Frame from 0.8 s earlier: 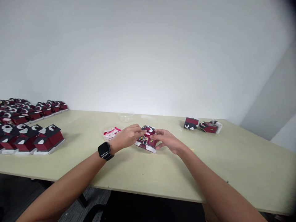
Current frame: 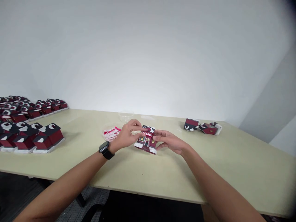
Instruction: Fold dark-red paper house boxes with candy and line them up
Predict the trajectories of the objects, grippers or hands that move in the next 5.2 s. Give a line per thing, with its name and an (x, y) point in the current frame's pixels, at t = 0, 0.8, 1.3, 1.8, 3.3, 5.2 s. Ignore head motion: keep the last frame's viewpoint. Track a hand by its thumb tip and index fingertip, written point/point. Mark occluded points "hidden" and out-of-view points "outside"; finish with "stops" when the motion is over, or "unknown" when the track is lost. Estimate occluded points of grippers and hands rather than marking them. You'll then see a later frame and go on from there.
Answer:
dark-red miniature house with black roof: (147, 139) (147, 140) (136, 156) (83, 153) (65, 141) (65, 141)
red-and-white striped strip: (146, 134) (146, 140) (133, 154) hidden hidden hidden
left hand: (144, 133)/(147, 129) (150, 137)/(147, 132) (137, 159)/(139, 144) (89, 144)/(87, 129) (137, 130)/(136, 129) outside
right hand: (153, 138)/(147, 134) (148, 140)/(147, 133) (154, 136)/(150, 127) (153, 135)/(149, 131) (156, 133)/(154, 133) unknown

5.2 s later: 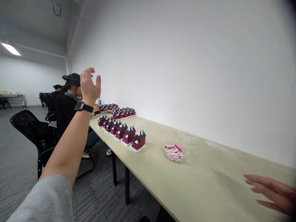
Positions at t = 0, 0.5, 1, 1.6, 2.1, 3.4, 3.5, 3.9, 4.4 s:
dark-red miniature house with black roof: outside outside outside outside outside (254, 204) (248, 200) (253, 197) (254, 197)
red-and-white striped strip: hidden hidden hidden (182, 147) (188, 145) (217, 158) (216, 157) (246, 182) (249, 182)
left hand: (101, 75)/(93, 71) (105, 86)/(106, 84) (158, 127)/(157, 129) (177, 147)/(178, 148) (194, 140)/(189, 143) (222, 161)/(221, 158) (222, 161)/(222, 159) (240, 180)/(260, 189) (228, 173)/(249, 183)

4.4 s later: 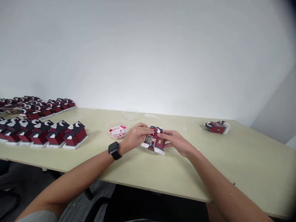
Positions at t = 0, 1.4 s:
left hand: (146, 133)/(155, 134) (155, 137)/(157, 133)
right hand: (156, 133)/(154, 136) (154, 139)/(152, 133)

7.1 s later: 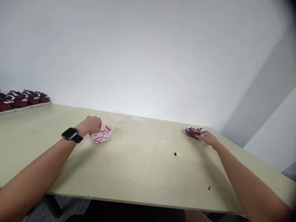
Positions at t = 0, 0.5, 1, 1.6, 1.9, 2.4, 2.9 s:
dark-red miniature house with black roof: hidden (192, 136) (187, 128) (189, 149) (187, 155) (181, 164) (152, 133)
small yellow tube with black tip: (178, 154) (178, 154) (178, 154) hidden hidden hidden (159, 139)
left hand: (95, 129)/(96, 131) (105, 127)/(105, 127) (108, 124)/(108, 125) (108, 123)/(108, 125) (108, 123)/(108, 126) (107, 121)/(107, 124) (107, 120)/(107, 121)

